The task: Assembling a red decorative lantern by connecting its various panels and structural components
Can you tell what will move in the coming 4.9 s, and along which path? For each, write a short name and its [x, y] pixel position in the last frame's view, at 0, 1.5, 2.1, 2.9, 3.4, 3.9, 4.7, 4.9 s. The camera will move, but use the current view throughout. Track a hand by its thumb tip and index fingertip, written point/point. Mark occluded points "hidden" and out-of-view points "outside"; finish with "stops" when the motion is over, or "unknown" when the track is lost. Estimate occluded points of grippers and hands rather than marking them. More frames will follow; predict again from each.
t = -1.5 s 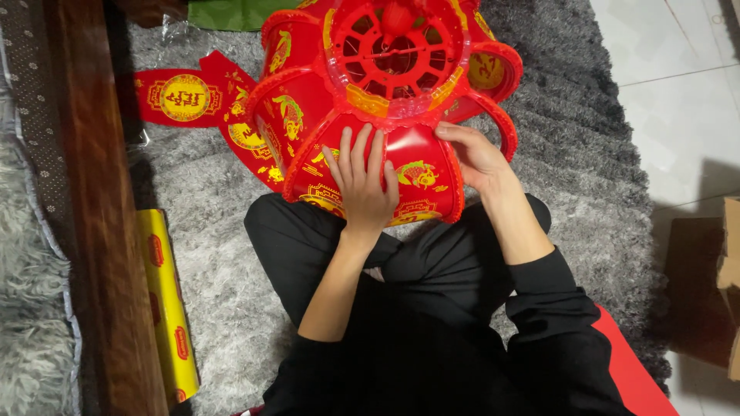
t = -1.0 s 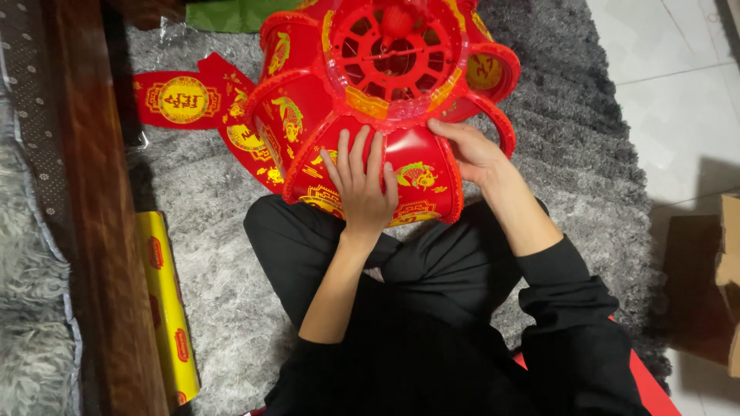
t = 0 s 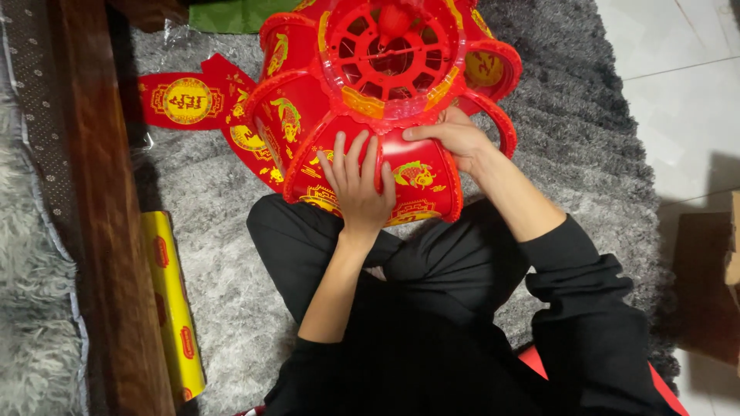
left hand: [385, 165]/[376, 138] [378, 187]/[362, 165] [413, 174]/[414, 143] [412, 172]/[413, 137] [407, 158]/[402, 121] [408, 156]/[401, 118] [416, 174]/[410, 134] [388, 159]/[368, 124]
right hand: [408, 136]/[407, 119] [423, 162]/[426, 162] [475, 138]/[474, 147] [477, 139]/[474, 147] [477, 140]/[473, 147] [475, 141]/[472, 148] [480, 136]/[478, 144] [478, 133]/[477, 141]

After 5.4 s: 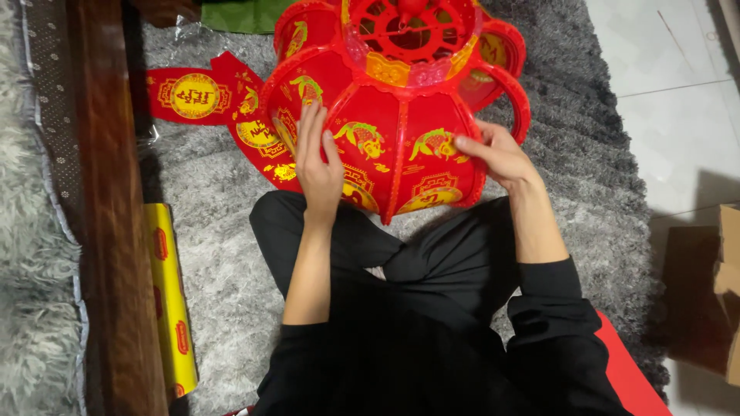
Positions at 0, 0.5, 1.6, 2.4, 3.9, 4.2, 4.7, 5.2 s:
red decorative lantern: [394, 102] [402, 102] [410, 85] [424, 64] [400, 95] [387, 99] [417, 85] [478, 61]
left hand: [331, 131]/[326, 105] [330, 139]/[328, 114] [322, 140]/[314, 108] [340, 159]/[323, 140] [304, 121]/[331, 142] [324, 128]/[334, 145] [351, 108]/[362, 124] [402, 70]/[422, 75]
right hand: [457, 140]/[455, 133] [461, 141]/[458, 138] [495, 53]/[487, 60] [433, 67]/[431, 72] [457, 196]/[426, 148] [476, 45]/[474, 27] [499, 15]/[508, 36] [566, 34]/[584, 67]

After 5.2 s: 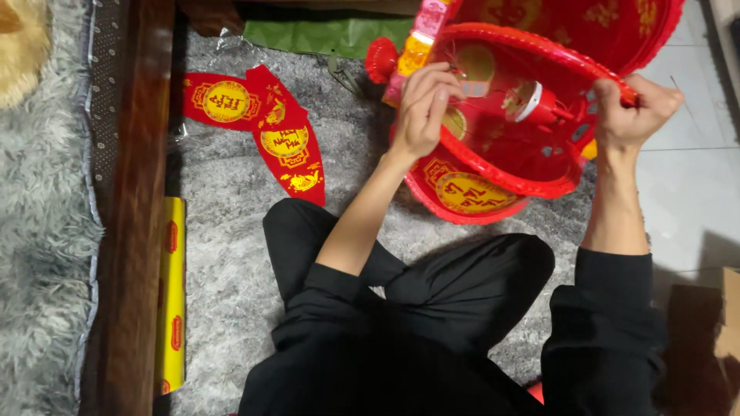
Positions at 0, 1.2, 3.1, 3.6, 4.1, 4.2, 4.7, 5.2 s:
red decorative lantern: [515, 92] [461, 82] [460, 68] [450, 77] [452, 75] [453, 69] [456, 52] [454, 47]
red Chúc Mừng Năm Mới panel: [284, 139] [294, 140] [449, 103] [586, 78] [554, 140] [557, 135] [490, 99] [477, 101]
left hand: [446, 94]/[462, 100] [285, 157]/[285, 159] [402, 83]/[395, 68] [396, 89]/[380, 97] [382, 64]/[375, 29] [386, 53]/[392, 23] [390, 22]/[397, 14] [402, 30]/[388, 41]
right hand: [599, 75]/[614, 108] [522, 68]/[536, 37] [413, 220]/[395, 205] [475, 72]/[480, 47] [578, 138]/[585, 131] [598, 138]/[612, 135] [541, 99]/[536, 81] [522, 112]/[517, 98]

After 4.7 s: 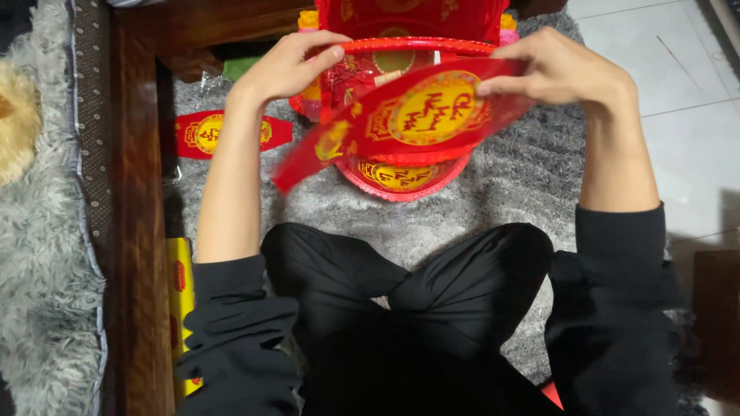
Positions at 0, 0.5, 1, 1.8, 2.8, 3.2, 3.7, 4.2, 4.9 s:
red Chúc Mừng Năm Mới panel: [430, 109] [419, 116] [415, 122] [407, 116] [409, 125] [404, 125] stops
left hand: [335, 52]/[343, 42] [343, 58]/[337, 69] [387, 118]/[408, 58] [361, 94]/[368, 71] [366, 102]/[369, 82] [359, 106]/[365, 88] [394, 87]/[384, 87] stops
right hand: [491, 97]/[485, 81] [473, 113]/[468, 101] [472, 116]/[457, 100] [462, 106]/[454, 83] [452, 92]/[433, 37] [423, 103]/[415, 82] [420, 102]/[417, 87] [437, 89]/[429, 68] [436, 93]/[432, 79]

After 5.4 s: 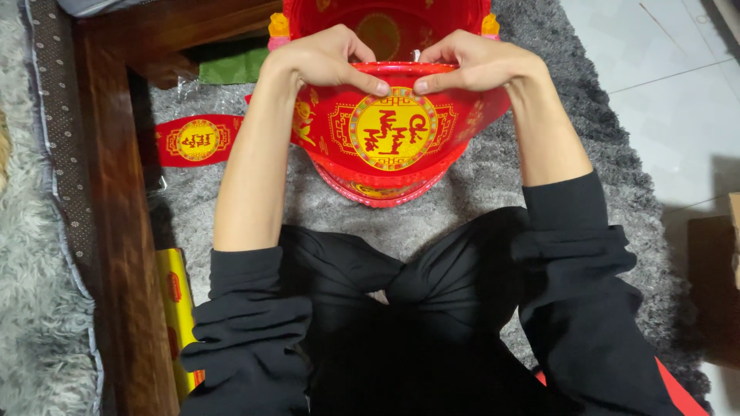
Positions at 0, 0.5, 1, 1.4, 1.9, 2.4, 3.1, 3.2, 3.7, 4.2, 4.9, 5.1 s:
red decorative lantern: [384, 62] [390, 66] [388, 67] [391, 66] [391, 67] [386, 72] [394, 75] stops
red Chúc Mừng Năm Mới panel: [391, 126] [397, 130] [383, 134] [383, 134] [386, 134] [389, 137] [407, 134] stops
left hand: [379, 93]/[374, 90] [382, 96]/[377, 93] [361, 102]/[354, 100] [358, 104]/[353, 102] [359, 105]/[356, 101] [364, 109]/[364, 103] [391, 103]/[387, 95] [391, 103]/[386, 96] [395, 100]/[387, 96] [396, 98]/[389, 95] [395, 99]/[390, 95] [394, 104]/[391, 96]
right hand: [424, 92]/[424, 89] [439, 95]/[436, 83] [437, 96]/[432, 87] [437, 94]/[430, 84] [440, 100]/[439, 89] [453, 105]/[444, 92] [434, 101]/[417, 77] [434, 101]/[419, 79] [426, 98]/[414, 73] [426, 95]/[416, 71] [437, 99]/[413, 71] [435, 99]/[411, 69]

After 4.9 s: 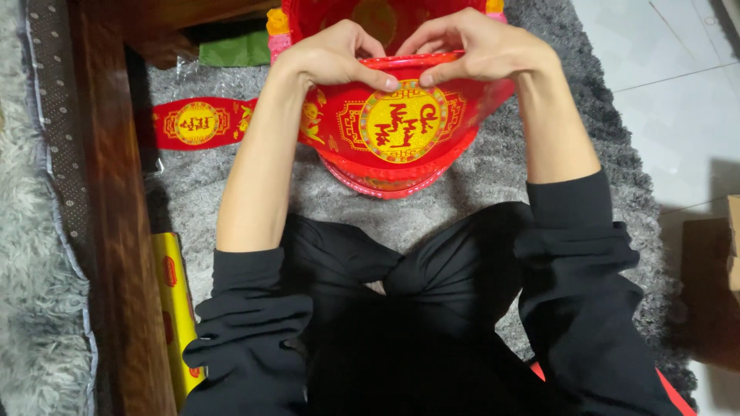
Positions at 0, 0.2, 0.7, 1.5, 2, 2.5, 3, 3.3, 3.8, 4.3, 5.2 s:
red Chúc Mừng Năm Mới panel: [401, 120] [402, 121] [398, 120] [383, 122] [378, 124] [372, 111] [371, 112] [373, 111] [364, 109] stops
left hand: [387, 87]/[383, 82] [386, 92]/[383, 83] [387, 83]/[382, 78] [390, 75]/[396, 60] [379, 80]/[388, 59] [366, 65]/[374, 46] [367, 63]/[373, 44] [368, 63]/[374, 44] [409, 47]/[390, 40] [400, 55]/[388, 55] [404, 56]/[391, 54]
right hand: [429, 87]/[406, 58] [427, 87]/[404, 56] [428, 86]/[407, 54] [434, 80]/[429, 69] [438, 82]/[443, 45] [412, 87]/[433, 51] [411, 90]/[434, 51] [416, 91]/[448, 49] [399, 102]/[433, 51] [399, 103]/[432, 54] [447, 56]/[450, 1]

